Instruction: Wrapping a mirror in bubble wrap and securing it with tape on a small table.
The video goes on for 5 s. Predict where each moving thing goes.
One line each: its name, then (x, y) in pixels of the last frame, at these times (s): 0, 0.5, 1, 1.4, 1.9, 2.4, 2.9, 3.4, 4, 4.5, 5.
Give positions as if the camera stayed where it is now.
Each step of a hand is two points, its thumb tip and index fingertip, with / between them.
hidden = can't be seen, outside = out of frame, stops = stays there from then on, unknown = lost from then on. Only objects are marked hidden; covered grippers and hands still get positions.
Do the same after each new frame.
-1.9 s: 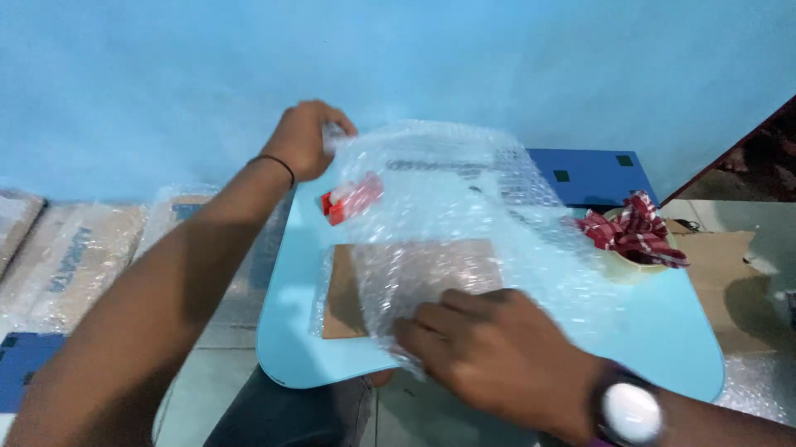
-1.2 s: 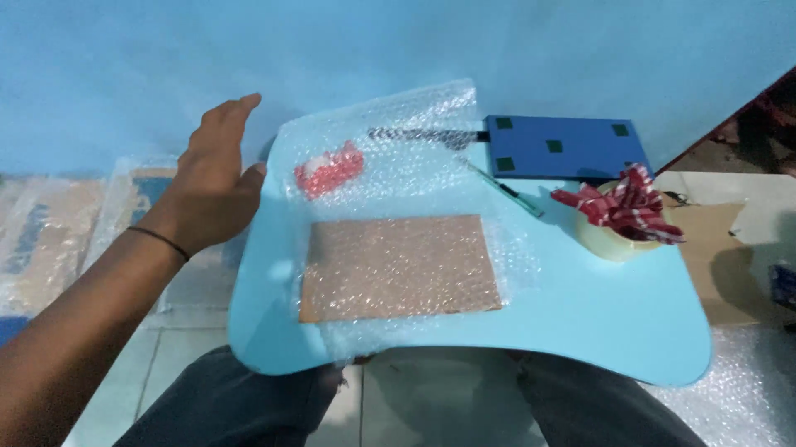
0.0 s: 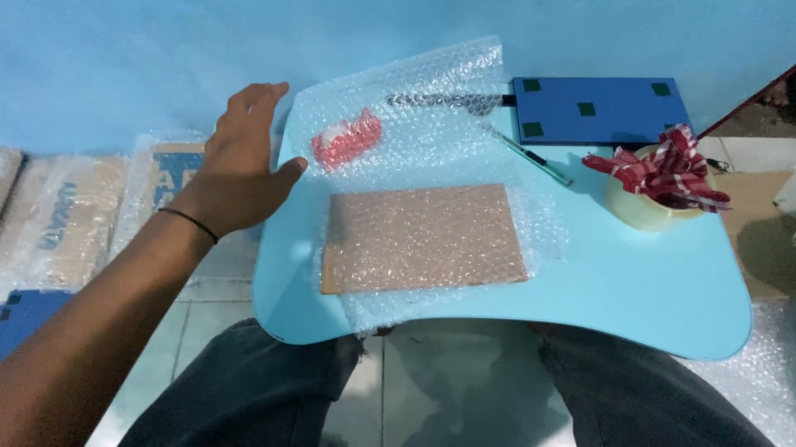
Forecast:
clear bubble wrap sheet: (417, 186) (417, 186) (417, 186) (405, 170) (408, 184) (395, 155) (404, 158) (396, 139) (392, 139) (387, 212) (393, 206)
mirror wrapped in brown paper: (423, 237) (423, 237) (423, 237) (423, 237) (423, 237) (423, 237) (423, 237) (423, 237) (433, 285) (566, 362) (485, 308)
left hand: (298, 161)/(283, 87) (307, 169)/(296, 99) (325, 186)/(338, 140) (347, 166)/(330, 108) (327, 93)/(305, 100) (307, 58)/outside (414, 324)/(434, 222) (388, 221)/(384, 226) (323, 132)/(357, 142) (403, 304)/(424, 298) (303, 192)/(375, 200)

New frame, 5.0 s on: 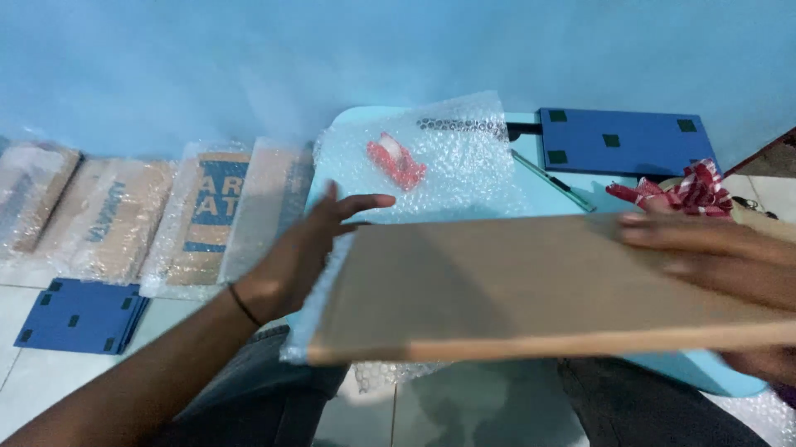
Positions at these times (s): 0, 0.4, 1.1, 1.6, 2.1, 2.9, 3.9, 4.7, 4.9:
clear bubble wrap sheet: (420, 186) (420, 186) (420, 186) (420, 186) (420, 186) (450, 206) (450, 199) (451, 209) (465, 208)
mirror wrapped in brown paper: (498, 317) (441, 274) (449, 270) (454, 264) (450, 274) (464, 291) (463, 292) stops
red tape dispenser: (396, 161) (396, 161) (396, 161) (396, 161) (396, 161) (396, 161) (396, 161) (391, 164) (364, 142)
left hand: (339, 188)/(400, 203) (370, 264)/(366, 247) (377, 271)/(367, 255) (386, 269)/(372, 257) (389, 271)/(372, 254) (380, 98)/(353, 91) (391, 55)/(375, 56) (373, 172)/(403, 105) (358, 163)/(357, 83)

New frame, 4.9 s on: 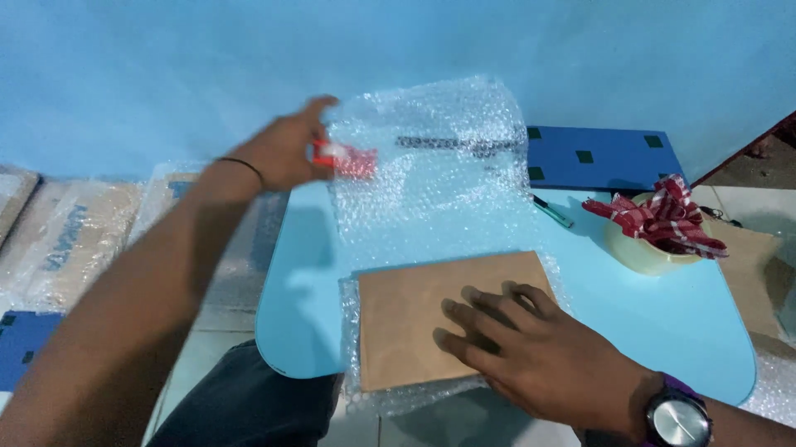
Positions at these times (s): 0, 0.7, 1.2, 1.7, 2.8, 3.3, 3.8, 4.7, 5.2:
clear bubble wrap sheet: (438, 223) (438, 223) (438, 223) (438, 223) (444, 209) (476, 357) (483, 367) (429, 223) (424, 225)
mirror wrapped in brown paper: (455, 318) (455, 318) (455, 318) (455, 318) (455, 318) (455, 318) (455, 318) (444, 317) (438, 306)
red tape dispenser: (345, 158) (505, 249) (642, 291) (631, 299) (601, 284) stops
left hand: (339, 179)/(335, 99) (474, 274)/(484, 191) (444, 323)/(435, 227) (378, 225)/(350, 173) (321, 160)/(326, 148) unknown
right hand: (479, 380)/(438, 342) (521, 308)/(526, 205) (660, 331)/(669, 264) (636, 316)/(654, 257) (571, 133)/(565, 140) (688, 412)/(614, 373) (726, 433)/(613, 411) (453, 370)/(416, 264) (456, 374)/(406, 263)

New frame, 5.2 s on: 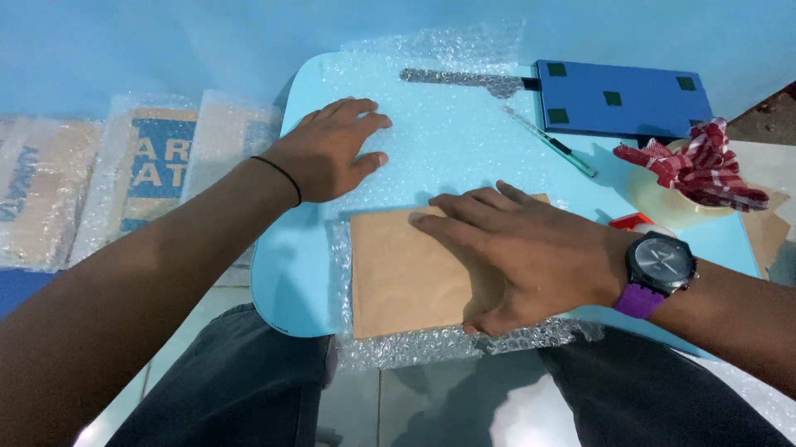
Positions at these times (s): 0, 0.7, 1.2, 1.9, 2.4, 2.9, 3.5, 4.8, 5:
clear bubble wrap sheet: (433, 174) (441, 145) stops
mirror wrapped in brown paper: (454, 263) (444, 236) (445, 236) (447, 236) (443, 238) (454, 207) stops
red tape dispenser: (634, 223) (634, 223) (634, 223) (634, 223) (634, 223) (634, 223) (669, 248) (674, 269) (677, 269)
left hand: (379, 160)/(387, 123) (383, 153)/(390, 122) (381, 154)/(388, 119) (382, 152)/(390, 118) (380, 149)/(384, 108) (417, 246)/(456, 191) (597, 297)/(672, 235) (654, 283)/(652, 260) (659, 282)/(665, 258)
right hand: (471, 334)/(418, 216) (454, 299)/(410, 195) (473, 293)/(431, 188) (483, 287)/(439, 195) (477, 290)/(441, 201) (629, 229)/(631, 176) (713, 246)/(683, 255) (730, 297)/(735, 329) (727, 293)/(727, 324)

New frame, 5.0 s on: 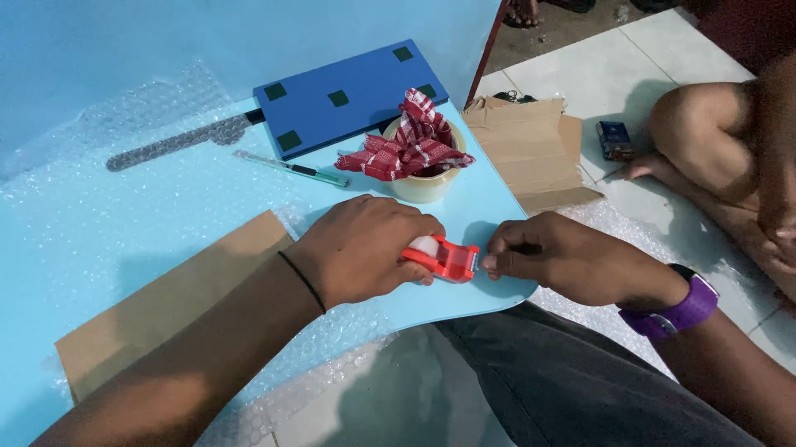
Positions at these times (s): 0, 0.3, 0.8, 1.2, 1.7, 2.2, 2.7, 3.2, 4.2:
clear bubble wrap sheet: (168, 223) (168, 223) (168, 223) (168, 223) (168, 223) (168, 223) (168, 223) (168, 223) (159, 248)
red tape dispenser: (440, 257) (439, 257) (439, 258) (442, 255) (409, 222) (328, 275) stops
small strip of clear tape: (481, 261) (479, 264) (478, 264) (506, 276) (466, 278) (311, 330) (175, 362) hidden hidden
left hand: (429, 279)/(428, 251) (426, 282)/(431, 246) (427, 284)/(431, 247) (427, 281)/(420, 261) (402, 271)/(428, 190) (298, 342)/(295, 370) (77, 425)/outside outside/(174, 305) (178, 374)/(172, 385)
right hand: (484, 261)/(500, 286) (486, 256)/(488, 279) (481, 261)/(489, 281) (497, 267)/(518, 291) (481, 248)/(468, 299) (329, 292)/(375, 339) (202, 370)/(207, 219) (254, 276)/(251, 278) (254, 325)/(195, 261)

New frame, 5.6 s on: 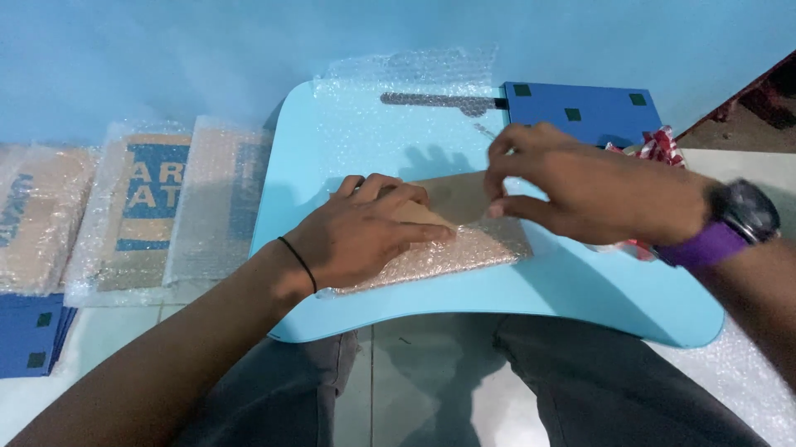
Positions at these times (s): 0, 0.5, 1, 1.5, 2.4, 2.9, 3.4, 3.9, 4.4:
red tape dispenser: (628, 248) (628, 248) (628, 248) (628, 248) (628, 248) (639, 256) (658, 268) (664, 268) (670, 274)
small strip of clear tape: (493, 205) (448, 231) (449, 228) (450, 220) hidden hidden hidden hidden hidden
left hand: (412, 244)/(451, 236) (406, 243)/(448, 234) (404, 241)/(440, 220) (407, 238)/(422, 208) (423, 236)/(433, 207) (499, 317)/(526, 271) (589, 297)/(631, 244) (588, 279)/(618, 254) (579, 275)/(623, 252)
right hand: (495, 212)/(495, 207) (464, 223)/(465, 232) (452, 225)/(462, 226) (447, 215)/(455, 200) (645, 268)/(657, 199) (649, 292)/(657, 248) (657, 274)/(638, 267) (637, 268)/(631, 292) (675, 284)/(665, 314)

